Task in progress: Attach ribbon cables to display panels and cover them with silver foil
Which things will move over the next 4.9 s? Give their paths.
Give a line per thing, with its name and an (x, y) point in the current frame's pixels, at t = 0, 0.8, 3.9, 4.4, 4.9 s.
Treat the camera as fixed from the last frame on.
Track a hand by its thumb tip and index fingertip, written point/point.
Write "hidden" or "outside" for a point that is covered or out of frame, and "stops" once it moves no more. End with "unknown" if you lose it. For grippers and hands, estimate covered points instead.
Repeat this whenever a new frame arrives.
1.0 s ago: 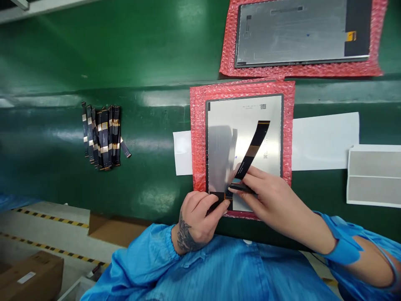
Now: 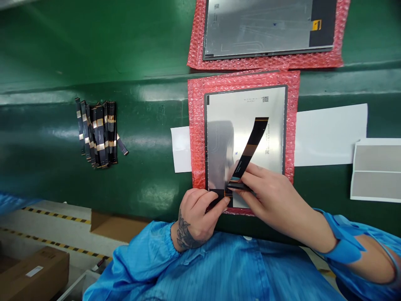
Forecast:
black tweezers: (239, 186) (267, 165) outside outside outside
display panel on red bubble wrap: (268, 27) (268, 27) (243, 157) (244, 143) (244, 143)
left hand: (222, 203)/(227, 199) (216, 206)/(221, 192) (309, 111)/(308, 108) (365, 205)/(385, 174) (384, 219)/outside
right hand: (245, 180)/(240, 195) (262, 165)/(268, 166) outside outside outside

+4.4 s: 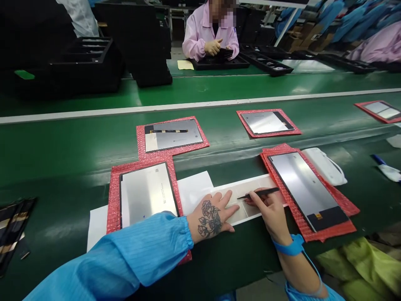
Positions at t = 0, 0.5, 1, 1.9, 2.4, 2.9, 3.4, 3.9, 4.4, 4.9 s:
black tweezers: (259, 194) (258, 192) (253, 234) (201, 239) (211, 273) (207, 238) stops
silver foil piece: (226, 197) (226, 197) (186, 250) (150, 247) (152, 258) (161, 245) (165, 243) stops
left hand: (233, 230)/(234, 205) (244, 238)/(245, 212) (232, 288)/(230, 268) (131, 254)/(131, 274) (127, 250)/(137, 255) (143, 249)/(135, 273) (146, 249)/(143, 269) (146, 249)/(145, 265) (147, 249)/(148, 265) (148, 247)/(148, 263)
right hand: (250, 192)/(253, 192) (248, 191)/(254, 191) (231, 231)/(243, 219) (184, 239)/(195, 231) (193, 268)/(204, 261) (193, 236)/(201, 233) stops

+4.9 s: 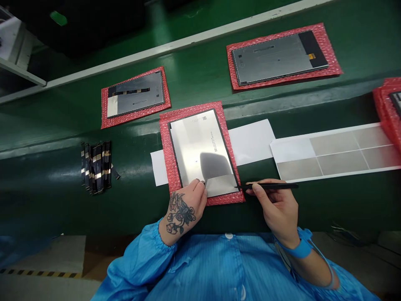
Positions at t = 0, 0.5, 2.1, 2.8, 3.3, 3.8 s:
black tweezers: (269, 186) (269, 186) hidden hidden (196, 194) (207, 174)
black ribbon cable: hidden hidden hidden (97, 182) (202, 170) (212, 151)
silver foil piece: (222, 185) (222, 186) (204, 190) stops
left hand: (203, 186)/(203, 197) (204, 187)/(204, 198) (128, 179)/(127, 173) (96, 191)/(106, 186) (170, 208)/(180, 201) (196, 195)/(199, 186)

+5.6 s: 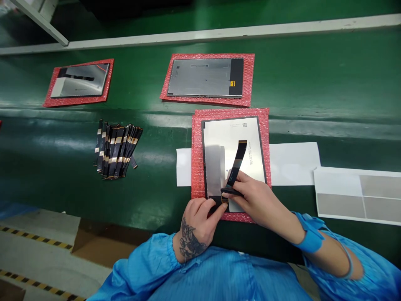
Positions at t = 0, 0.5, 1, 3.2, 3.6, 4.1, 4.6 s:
black tweezers: hidden (236, 184) (285, 198) hidden outside outside outside
display panel on red bubble wrap: (233, 163) (233, 163) (234, 167) (340, 61) stops
display panel on red bubble wrap: (207, 79) (207, 79) (207, 79) (260, 214) (224, 179) (231, 167) (231, 167)
black ribbon cable: hidden (233, 164) (309, 55) stops
left hand: (217, 209)/(225, 203) (220, 212)/(225, 198) (205, 211)/(212, 199) (271, 140)/(246, 120) (251, 128)/(249, 122) (343, 217)/(361, 189) (344, 220)/(362, 191)

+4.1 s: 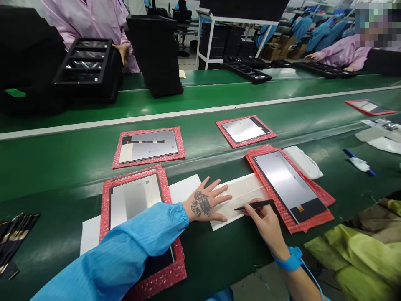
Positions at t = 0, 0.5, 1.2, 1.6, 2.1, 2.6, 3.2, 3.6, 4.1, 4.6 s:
black tweezers: (255, 205) (254, 204) (271, 266) (230, 263) (198, 264) (195, 250) stops
silver foil piece: (226, 214) (226, 214) (215, 264) (175, 268) (146, 274) (155, 257) stops
left hand: (228, 221)/(231, 195) (228, 223)/(232, 196) (217, 195)/(231, 195) (153, 248)/(152, 255) (125, 282)/(121, 271) (134, 267)/(133, 258) (136, 269)/(133, 265) (137, 268)/(136, 263) (138, 269)/(139, 267) (132, 265)/(132, 267)
right hand: (244, 202)/(248, 203) (245, 204)/(247, 205) (248, 259)/(253, 261) (212, 261)/(218, 258) (181, 264)/(190, 256) (182, 250)/(190, 245) stops

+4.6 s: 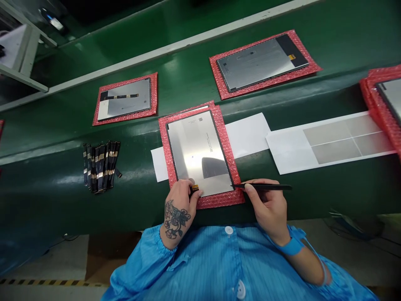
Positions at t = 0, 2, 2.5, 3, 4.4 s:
black tweezers: (263, 186) hidden (194, 179) (204, 174) (231, 159)
black ribbon cable: hidden (71, 172) (185, 150) (203, 152) (194, 160)
left hand: (196, 187)/(195, 188) (85, 179)/(81, 185) (181, 178)/(185, 182) (191, 197)/(197, 189) (191, 200)/(192, 185)

